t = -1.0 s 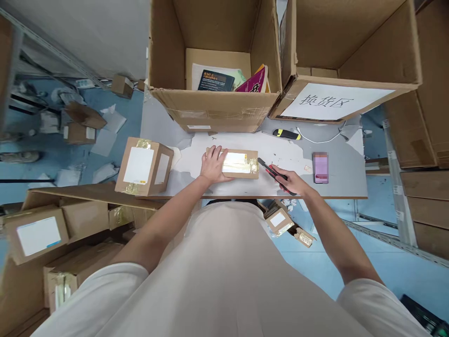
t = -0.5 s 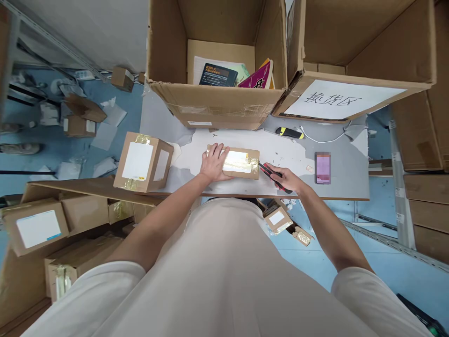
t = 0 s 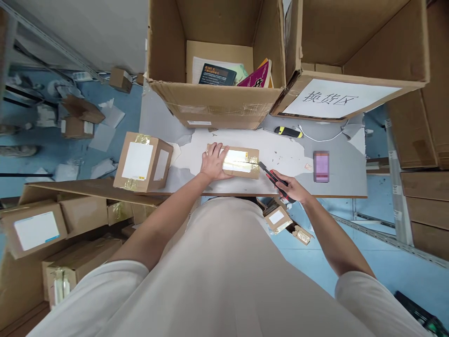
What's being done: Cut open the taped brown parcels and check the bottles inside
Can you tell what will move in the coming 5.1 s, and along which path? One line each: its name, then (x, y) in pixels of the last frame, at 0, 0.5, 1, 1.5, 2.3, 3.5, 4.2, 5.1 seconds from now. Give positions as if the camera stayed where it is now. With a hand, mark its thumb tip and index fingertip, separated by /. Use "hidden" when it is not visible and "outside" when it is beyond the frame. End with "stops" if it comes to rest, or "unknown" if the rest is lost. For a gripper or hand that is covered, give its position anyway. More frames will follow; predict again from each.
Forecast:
small taped brown parcel: (235, 162) (235, 159) (234, 159) (234, 159) (234, 160) (234, 155) (235, 159) (232, 153)
red and black utility knife: (276, 183) (272, 188) (280, 189) (275, 184) (277, 180) (260, 166) (258, 184) (267, 149)
left hand: (233, 175)/(227, 147) (233, 173)/(227, 146) (234, 173)/(227, 145) (235, 175)/(227, 145) (234, 174)/(228, 145) (234, 169)/(219, 149) (225, 144)/(223, 131) (209, 167)/(206, 159)
right hand: (273, 181)/(270, 169) (271, 188)/(270, 176) (279, 189)/(279, 176) (273, 184)/(274, 172) (273, 180)/(268, 168) (257, 166)/(260, 163) (258, 182)/(256, 180) (265, 148)/(266, 148)

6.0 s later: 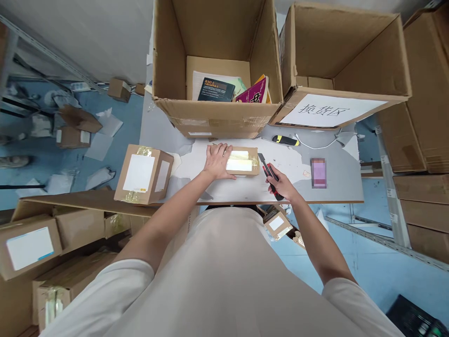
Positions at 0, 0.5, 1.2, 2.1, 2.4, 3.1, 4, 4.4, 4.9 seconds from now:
small taped brown parcel: (234, 160) (233, 161) (233, 161) (233, 169) (234, 174) (234, 173) (234, 168) stops
red and black utility knife: (270, 177) (278, 178) (276, 192) (265, 172) (264, 172) (264, 186) (236, 168) (228, 169) (222, 167)
left hand: (235, 178)/(232, 146) (235, 178)/(231, 148) (236, 178)/(231, 149) (210, 173)/(212, 170) (211, 174)/(214, 174) (213, 188)/(211, 181) (224, 182)/(230, 178) stops
right hand: (266, 178)/(269, 163) (275, 183)/(270, 168) (272, 193)/(270, 179) (259, 174)/(261, 170) (257, 174)/(259, 172) (257, 188)/(261, 184) (246, 173)/(233, 163) (240, 171)/(221, 167) (234, 172)/(218, 166)

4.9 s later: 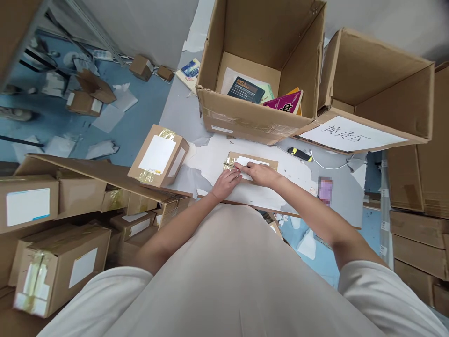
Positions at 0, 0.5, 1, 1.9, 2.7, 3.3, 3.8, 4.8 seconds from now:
red and black utility knife: (240, 167) (248, 169) (290, 179) (287, 192) (288, 196) (267, 181) (273, 190) (288, 175)
left hand: (239, 181)/(242, 178) (239, 181)/(242, 178) (238, 181)/(241, 178) (248, 187)/(252, 156) (251, 181)/(251, 154) (247, 174)/(238, 158) (242, 169)/(240, 154) (236, 177)/(232, 153)
right hand: (251, 174)/(236, 165) (254, 173)/(239, 164) (295, 180)/(277, 173) (285, 190)/(285, 176) (284, 198)/(278, 185) (269, 178)/(268, 175) (274, 187)/(270, 186) (287, 174)/(284, 172)

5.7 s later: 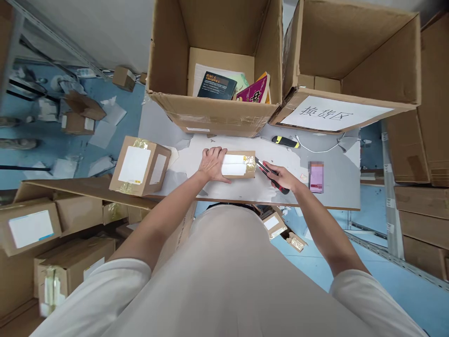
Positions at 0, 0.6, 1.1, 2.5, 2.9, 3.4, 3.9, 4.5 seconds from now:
red and black utility knife: (272, 176) (274, 191) (268, 177) (263, 196) stops
left hand: (230, 181)/(227, 151) (230, 181)/(227, 149) (223, 190)/(224, 172) (202, 175)/(208, 152) (225, 175)/(223, 172) (216, 182)/(202, 153) (216, 183)/(202, 153) unknown
right hand: (266, 175)/(263, 163) (272, 190)/(269, 178) (263, 185)/(267, 172) (241, 188)/(239, 183) (241, 171)/(241, 172) (256, 176)/(255, 167) (245, 164)/(242, 159) (239, 170)/(239, 154)

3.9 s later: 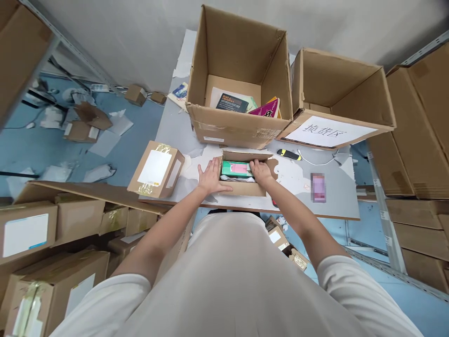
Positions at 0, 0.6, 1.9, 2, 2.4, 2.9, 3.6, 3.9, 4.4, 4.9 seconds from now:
small taped brown parcel: (243, 173) hidden (247, 152) stops
green and pink product box: (237, 169) (244, 169) (298, 189) (280, 195) (249, 187) (251, 181) (251, 182) (250, 182) (250, 183) (245, 185)
right hand: (256, 171)/(252, 166) (254, 174)/(254, 160) (296, 200)/(291, 177) (280, 205)/(273, 187) (248, 194)/(241, 180) (258, 183)/(251, 180) (257, 178)/(250, 163) (256, 187)/(248, 168) (253, 181)/(250, 174) (249, 189)/(249, 173)

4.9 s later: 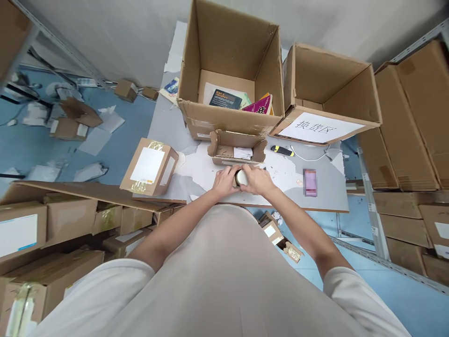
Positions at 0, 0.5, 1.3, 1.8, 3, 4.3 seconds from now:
cream white bottle: (241, 177) (268, 162) (263, 163) (264, 154) (266, 154) (268, 158)
left hand: (240, 188)/(239, 167) (245, 188)/(236, 159) (263, 191)/(260, 171) (261, 185)/(245, 166) (240, 172)/(252, 174) (250, 186)/(250, 173)
right hand: (242, 185)/(242, 170) (280, 166)/(279, 142) (287, 124)/(270, 121) (291, 125)/(282, 124) (301, 126)/(289, 121) (293, 134)/(284, 126)

